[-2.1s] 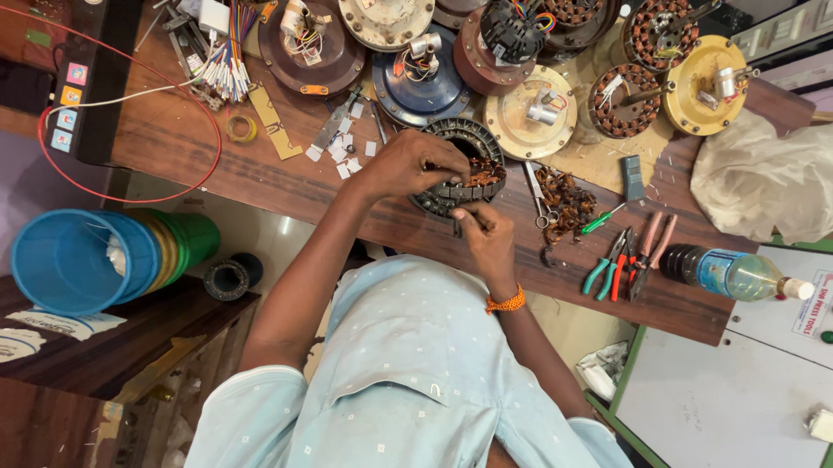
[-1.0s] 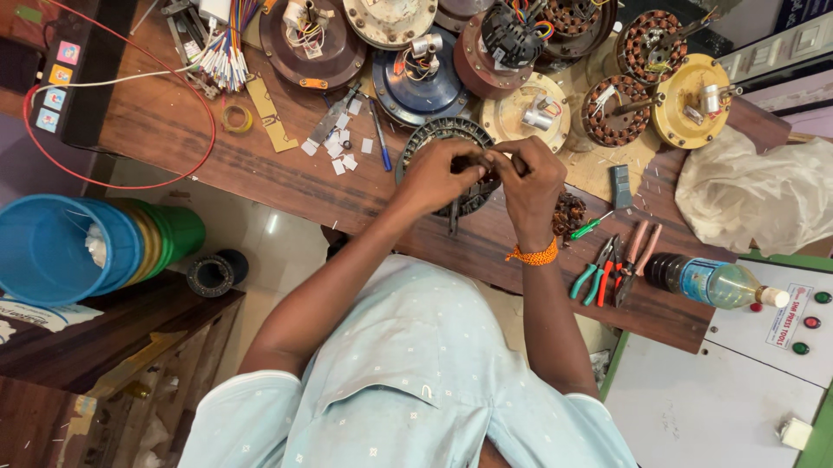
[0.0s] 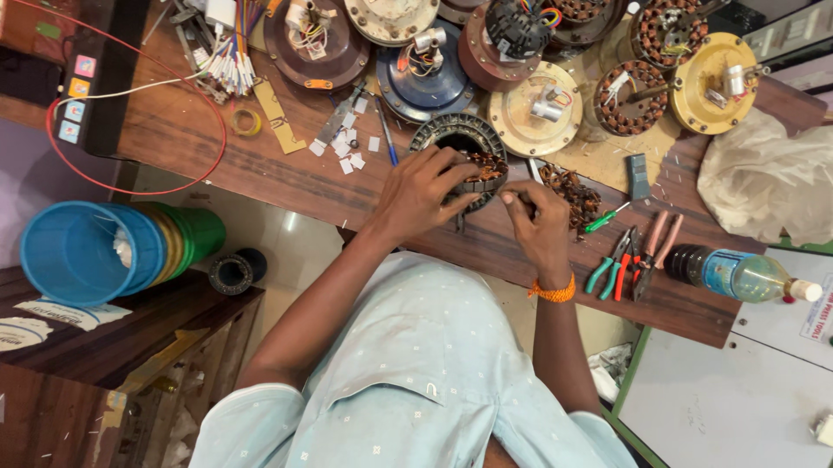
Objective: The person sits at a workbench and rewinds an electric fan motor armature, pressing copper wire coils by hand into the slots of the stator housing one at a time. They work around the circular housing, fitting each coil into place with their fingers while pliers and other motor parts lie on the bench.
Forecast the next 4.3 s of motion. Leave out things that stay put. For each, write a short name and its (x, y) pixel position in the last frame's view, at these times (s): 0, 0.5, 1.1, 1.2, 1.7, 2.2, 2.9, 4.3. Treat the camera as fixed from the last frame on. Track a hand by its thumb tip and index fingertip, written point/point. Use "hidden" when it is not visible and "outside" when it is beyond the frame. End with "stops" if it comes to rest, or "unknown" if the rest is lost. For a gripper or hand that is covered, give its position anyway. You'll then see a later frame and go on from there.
left hand: (475, 197)/(475, 169) (485, 174)/(473, 155) (453, 176)/(467, 165) (452, 177)/(465, 170) (478, 196)/(474, 172) (478, 173)/(466, 151) (455, 177)/(464, 166) (484, 169)/(488, 157)
right hand: (506, 192)/(507, 192) (489, 153)/(494, 147) (465, 208)/(466, 212) (460, 207)/(460, 212) (515, 192)/(514, 189) (485, 147)/(492, 141) (460, 205)/(461, 212) (491, 154)/(500, 152)

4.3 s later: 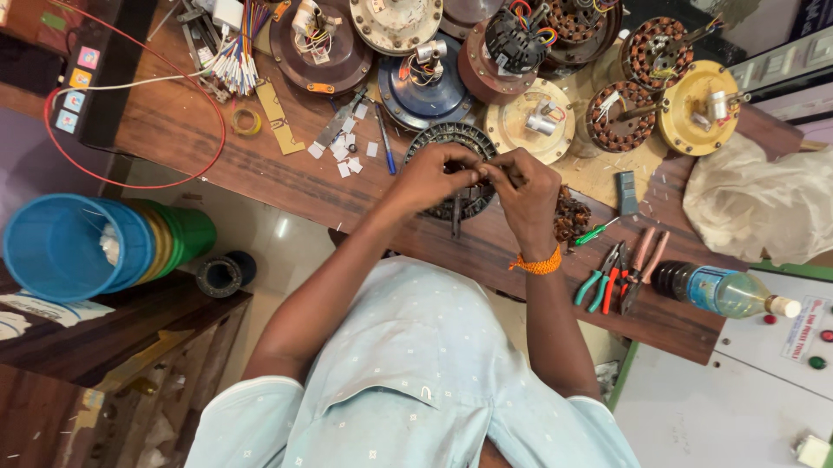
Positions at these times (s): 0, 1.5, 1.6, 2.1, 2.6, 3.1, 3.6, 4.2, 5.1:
left hand: (479, 178)/(483, 167) (484, 189)/(474, 179) (486, 185)/(481, 169) (469, 193)/(473, 183) (453, 192)/(462, 178) (468, 208)/(468, 184) (476, 201)/(471, 178) (469, 209)/(469, 181) (466, 190)/(471, 179)
right hand: (486, 165)/(496, 163) (486, 172)/(493, 171) (487, 168)/(495, 167) (480, 168)/(501, 179) (455, 219)/(455, 223) (504, 208)/(503, 205) (490, 170)/(494, 166) (494, 208)/(502, 206) (482, 176)/(488, 171)

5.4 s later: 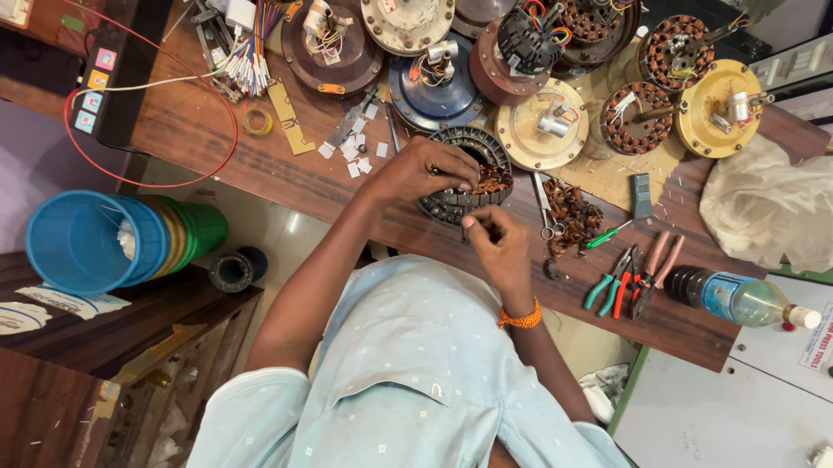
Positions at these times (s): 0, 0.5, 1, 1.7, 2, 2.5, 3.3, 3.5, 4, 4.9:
left hand: (464, 190)/(476, 178) (468, 215)/(472, 185) (485, 210)/(482, 183) (481, 209)/(478, 182) (479, 208)/(473, 182) (480, 207)/(475, 180) (486, 183)/(478, 156) (486, 179)/(491, 168) (460, 190)/(472, 179) (482, 214)/(478, 187)
right hand: (469, 218)/(470, 222) (497, 213)/(496, 212) (497, 184)/(502, 178) (499, 193)/(501, 187) (489, 187)/(495, 180) (490, 186)/(497, 181) (488, 170)/(492, 165) (487, 166)/(494, 162) (479, 217)/(482, 221) (513, 213)/(514, 211)

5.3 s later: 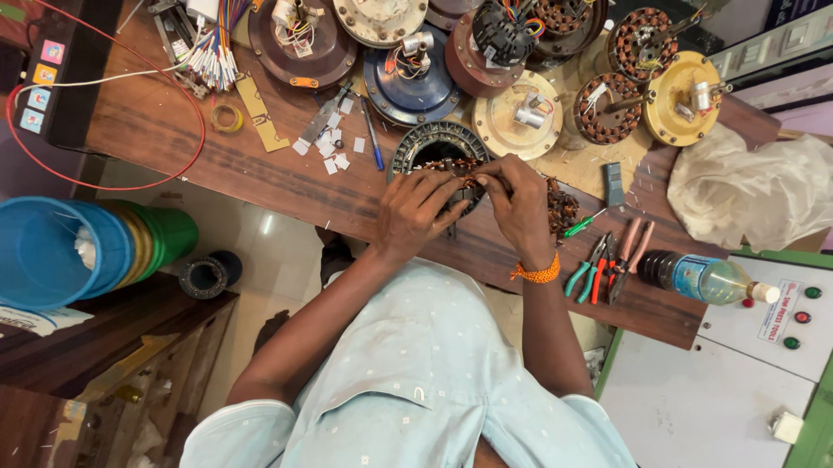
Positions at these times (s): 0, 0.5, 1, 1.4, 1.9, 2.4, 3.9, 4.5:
left hand: (464, 203)/(457, 178) (466, 205)/(457, 180) (467, 184)/(456, 166) (454, 185)/(462, 175) (450, 189)/(456, 178) (469, 207)/(464, 180) (444, 183)/(452, 174) (446, 201)/(441, 182)
right hand: (480, 176)/(483, 171) (483, 184)/(482, 177) (471, 162)/(477, 157) (465, 176)/(473, 177) (466, 213)/(466, 221) (489, 191)/(492, 188) (473, 183)/(479, 181) (459, 217)/(457, 218)

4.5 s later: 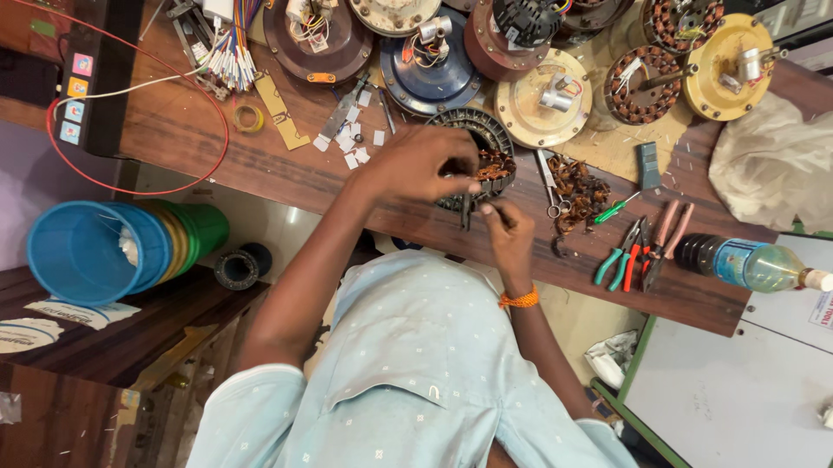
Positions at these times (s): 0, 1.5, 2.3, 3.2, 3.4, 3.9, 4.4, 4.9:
left hand: (469, 192)/(463, 173) (461, 177)/(471, 168) (483, 193)/(472, 165) (484, 163)/(477, 139) (485, 158)/(488, 151) (463, 176)/(470, 166) (464, 180)/(471, 170) (481, 206)/(486, 173)
right hand: (483, 205)/(481, 207) (462, 211)/(461, 211) (505, 175)/(501, 174) (490, 151)/(490, 142) (488, 152)/(492, 142) (463, 211)/(463, 213) (473, 202)/(468, 206) (510, 207)/(507, 207)

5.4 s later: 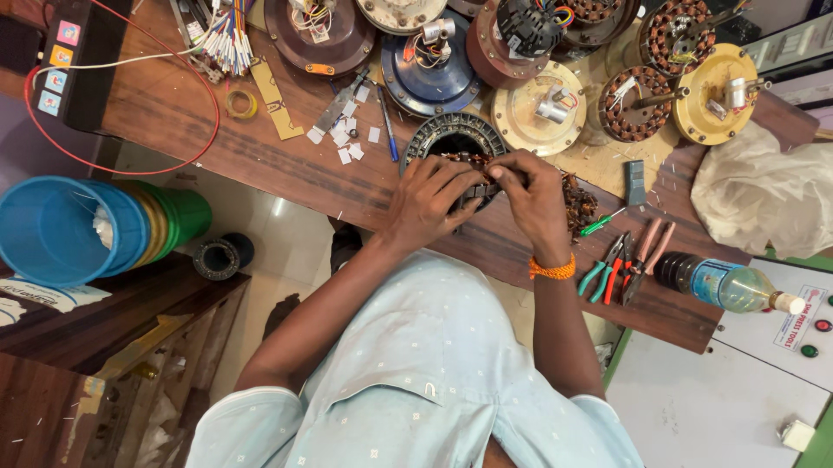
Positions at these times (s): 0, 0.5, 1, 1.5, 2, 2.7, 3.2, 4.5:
left hand: (475, 202)/(478, 173) (481, 197)/(472, 175) (470, 175)/(476, 163) (464, 180)/(474, 170) (467, 189)/(482, 180) (464, 182)/(475, 172) (455, 177)/(463, 165) (469, 197)/(470, 171)
right hand: (491, 168)/(490, 165) (479, 164)/(487, 159) (484, 175)/(496, 172) (483, 204)/(485, 205) (458, 213)/(471, 214) (465, 204)/(461, 217) (470, 206)/(460, 212) (496, 196)/(498, 192)

